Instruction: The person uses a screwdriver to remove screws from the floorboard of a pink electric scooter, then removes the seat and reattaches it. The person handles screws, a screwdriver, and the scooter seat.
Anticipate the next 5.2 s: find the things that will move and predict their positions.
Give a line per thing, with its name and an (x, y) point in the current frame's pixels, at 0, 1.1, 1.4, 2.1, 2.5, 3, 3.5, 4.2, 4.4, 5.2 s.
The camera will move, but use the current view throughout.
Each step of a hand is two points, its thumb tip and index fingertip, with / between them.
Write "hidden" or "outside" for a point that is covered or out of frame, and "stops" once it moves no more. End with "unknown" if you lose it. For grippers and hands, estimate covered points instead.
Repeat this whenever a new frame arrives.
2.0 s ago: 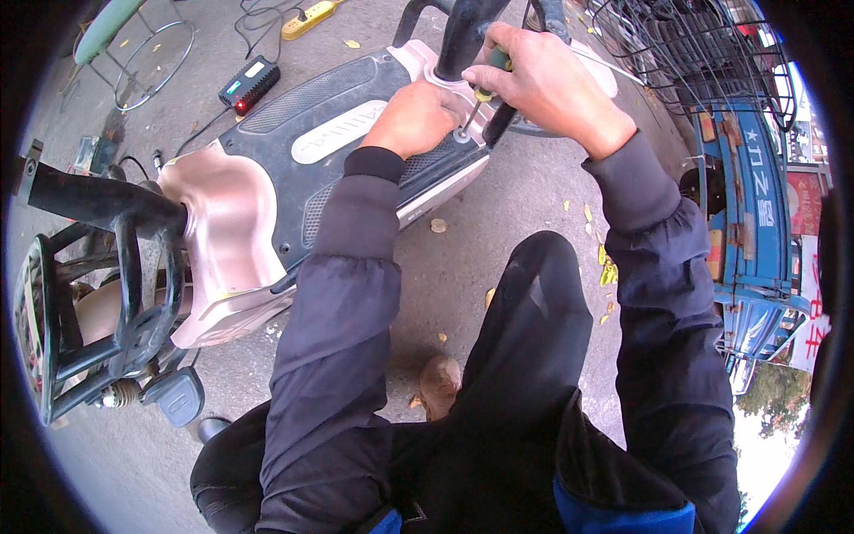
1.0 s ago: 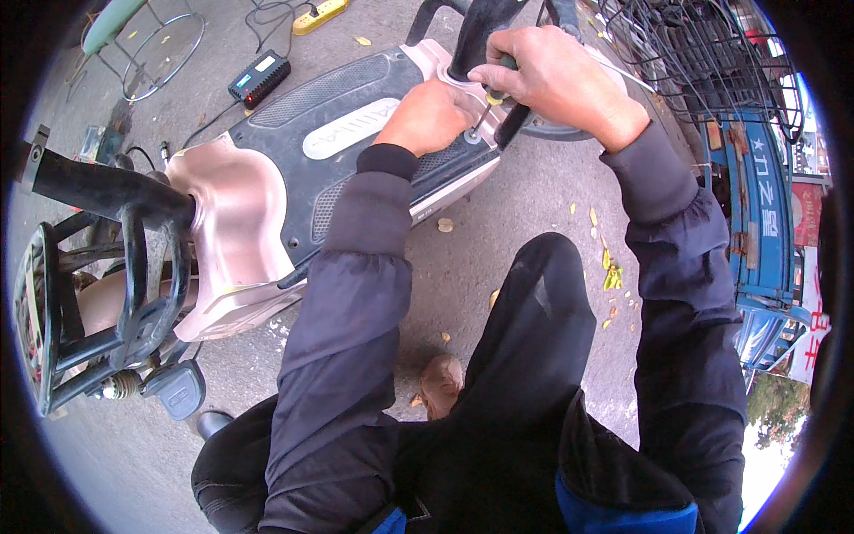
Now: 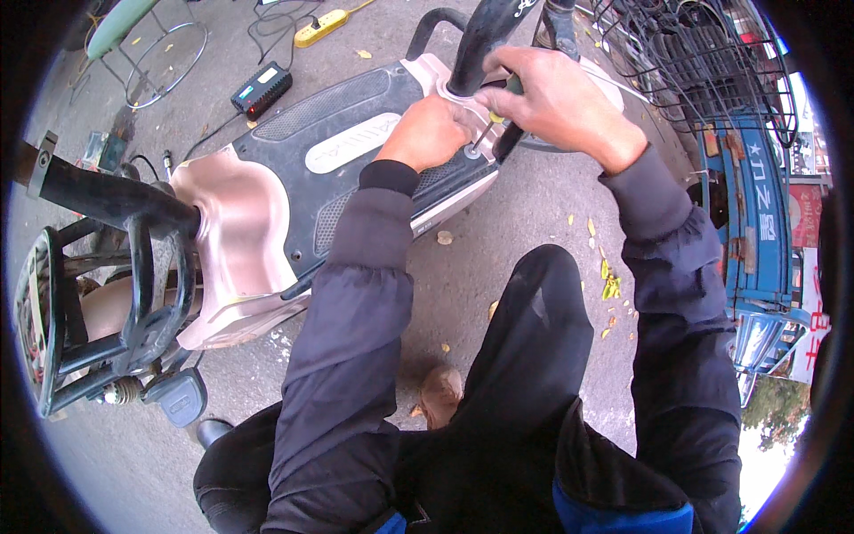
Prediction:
green and yellow screwdriver: (500, 109) (501, 114) (501, 116) (502, 116) (493, 110) (533, 85) (460, 114) (479, 119) (481, 125) (519, 144)
silver screw with washer: hidden hidden hidden hidden hidden (414, 122) (428, 120) (434, 126) (432, 124) (468, 94)
small bunch of loose screws: hidden hidden hidden hidden hidden (414, 108) (423, 105) (434, 105) (433, 104) hidden
left hand: (464, 133)/(474, 129) (465, 135)/(472, 128) (464, 134)/(473, 128) (464, 127)/(469, 124) (465, 124)/(468, 119) (375, 71)/(428, 65) (366, 62)/(445, 57) (377, 59)/(453, 60) (376, 58)/(448, 59) (456, 93)/(457, 92)
right hand: (498, 90)/(499, 69) (495, 100)/(490, 74) (494, 103)/(497, 75) (498, 98)/(499, 68) (495, 99)/(489, 74) (515, 76)/(503, 46) (436, 117)/(439, 97) (440, 128)/(444, 108) (444, 132)/(453, 116) (487, 88)/(489, 86)

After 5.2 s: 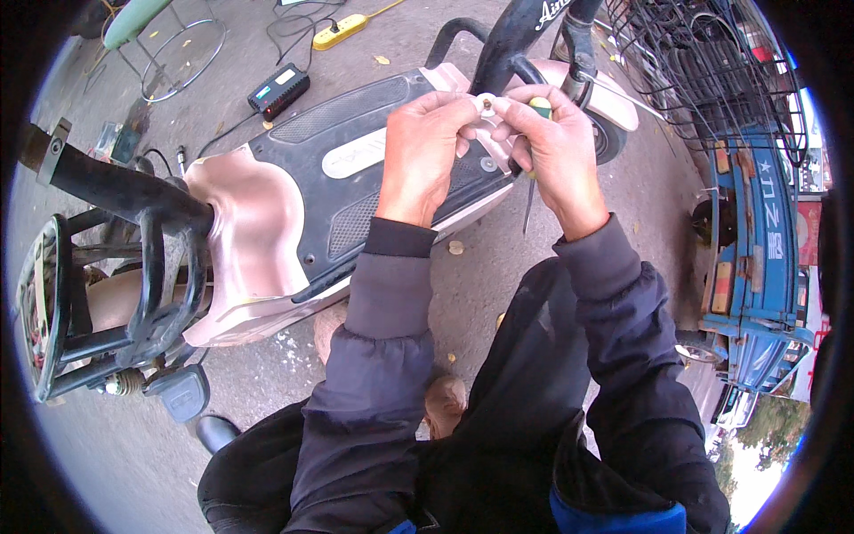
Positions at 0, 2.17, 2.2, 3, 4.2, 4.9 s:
green and yellow screwdriver: (535, 158) (529, 130) (527, 130) (508, 159) (471, 93) hidden
silver screw with washer: (487, 105) (485, 128) (485, 128) (443, 110) (430, 79) (431, 79)
left hand: (475, 104)/(476, 103) (474, 124)/(491, 144) (475, 125)/(491, 146) (440, 105)/(448, 112) (380, 112)/(389, 113) (382, 112)/(389, 115)
right hand: (507, 100)/(508, 98) (491, 142)/(501, 131) (489, 145)/(499, 134) (453, 117)/(453, 118) (441, 89)/(450, 82) (438, 75)/(445, 72)

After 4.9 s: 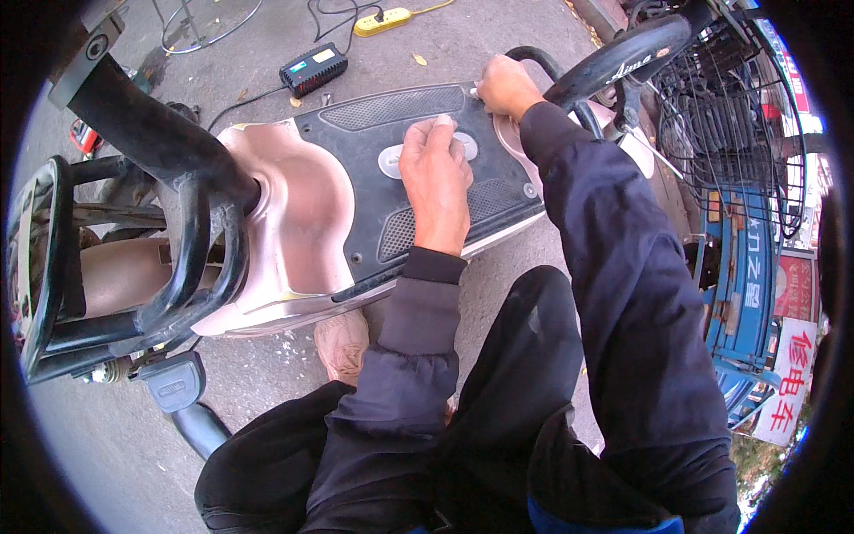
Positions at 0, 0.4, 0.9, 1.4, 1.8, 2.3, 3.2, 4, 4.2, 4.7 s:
right hand: (484, 90)/(489, 89) (479, 88)/(486, 82) (481, 90)/(489, 85) (477, 91)/(481, 87) (478, 93)/(480, 90) (475, 89)/(477, 89) (475, 94)/(479, 93) (474, 95)/(478, 94) (477, 95)/(481, 95) (479, 159)/(493, 152)

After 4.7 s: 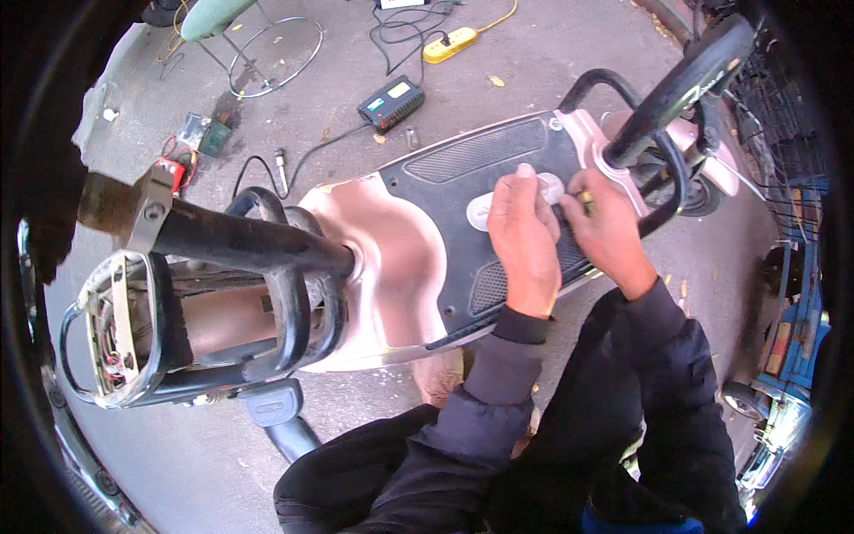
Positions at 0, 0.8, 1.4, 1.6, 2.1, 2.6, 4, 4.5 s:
green and yellow screwdriver: (587, 204) (585, 204) (582, 204) (581, 203) (573, 206) (572, 198) (589, 77) (574, 88)
left hand: (518, 168)/(535, 188) (564, 158)/(571, 171) (562, 156)/(569, 171) (560, 155)/(567, 170) (547, 142)/(552, 155) (533, 149)/(544, 152) (560, 153)/(557, 151) (578, 171)/(574, 171)
right hand: (566, 197)/(579, 188) (572, 196)/(573, 186) (569, 198)/(571, 186) (568, 197)/(570, 187) (561, 201)/(567, 193) (550, 191)/(560, 171) (589, 59)/(587, 34) (581, 77)/(573, 62)

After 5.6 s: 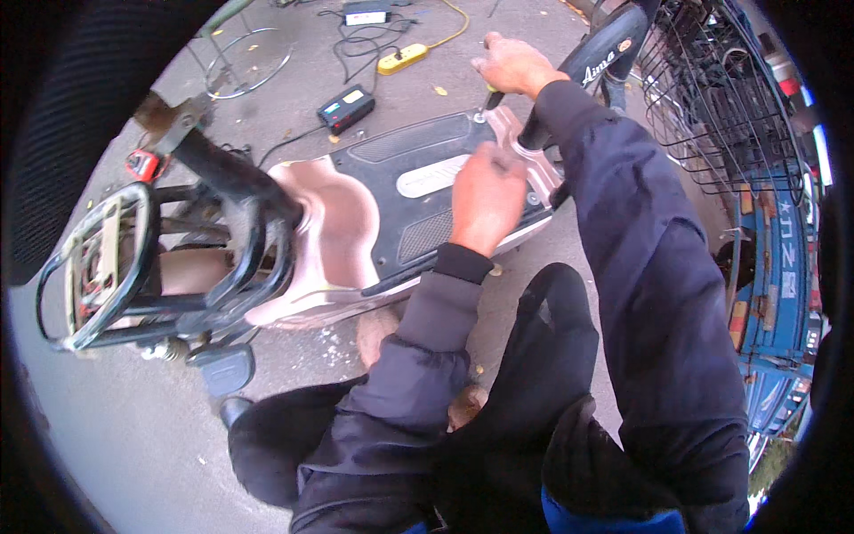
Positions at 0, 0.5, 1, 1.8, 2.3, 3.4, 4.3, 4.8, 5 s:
left hand: (515, 163)/(506, 163) (472, 330)/(445, 317) (505, 326)/(486, 307) (492, 326)/(484, 319) (503, 335)/(485, 313) (504, 336)/(486, 316) (498, 345)/(489, 339) (484, 348)/(496, 320) (477, 348)/(486, 326)
right hand: (480, 59)/(493, 46) (480, 62)/(488, 59) (483, 66)/(487, 58) (483, 70)/(487, 63) (481, 70)/(484, 57) (488, 68)/(495, 65) (473, 74)/(491, 74) (476, 68)/(483, 69) (488, 79)/(496, 67)

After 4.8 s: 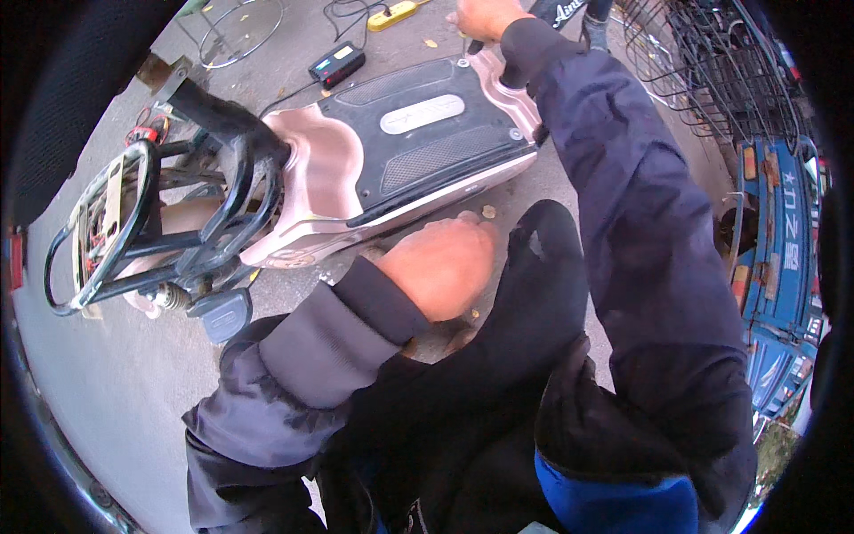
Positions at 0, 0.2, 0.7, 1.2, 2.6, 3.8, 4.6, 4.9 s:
green and yellow screwdriver: (464, 32) (470, 23) (546, 101) (542, 103) (529, 99) (496, 163) (490, 199) (490, 167)
left hand: (465, 274)/(476, 247) (457, 275)/(467, 253) (459, 277)/(468, 260) (454, 276)/(462, 260) (454, 273)/(465, 257) (441, 134)/(440, 113) (435, 173)/(436, 156) (442, 163)/(461, 161)
right hand: (458, 17)/(467, 18) (467, 24)/(475, 13) (551, 93)/(550, 77) (544, 99)/(546, 85) (526, 103)/(532, 81) (472, 136)/(462, 127) (451, 172)/(442, 174) (459, 164)/(453, 164)

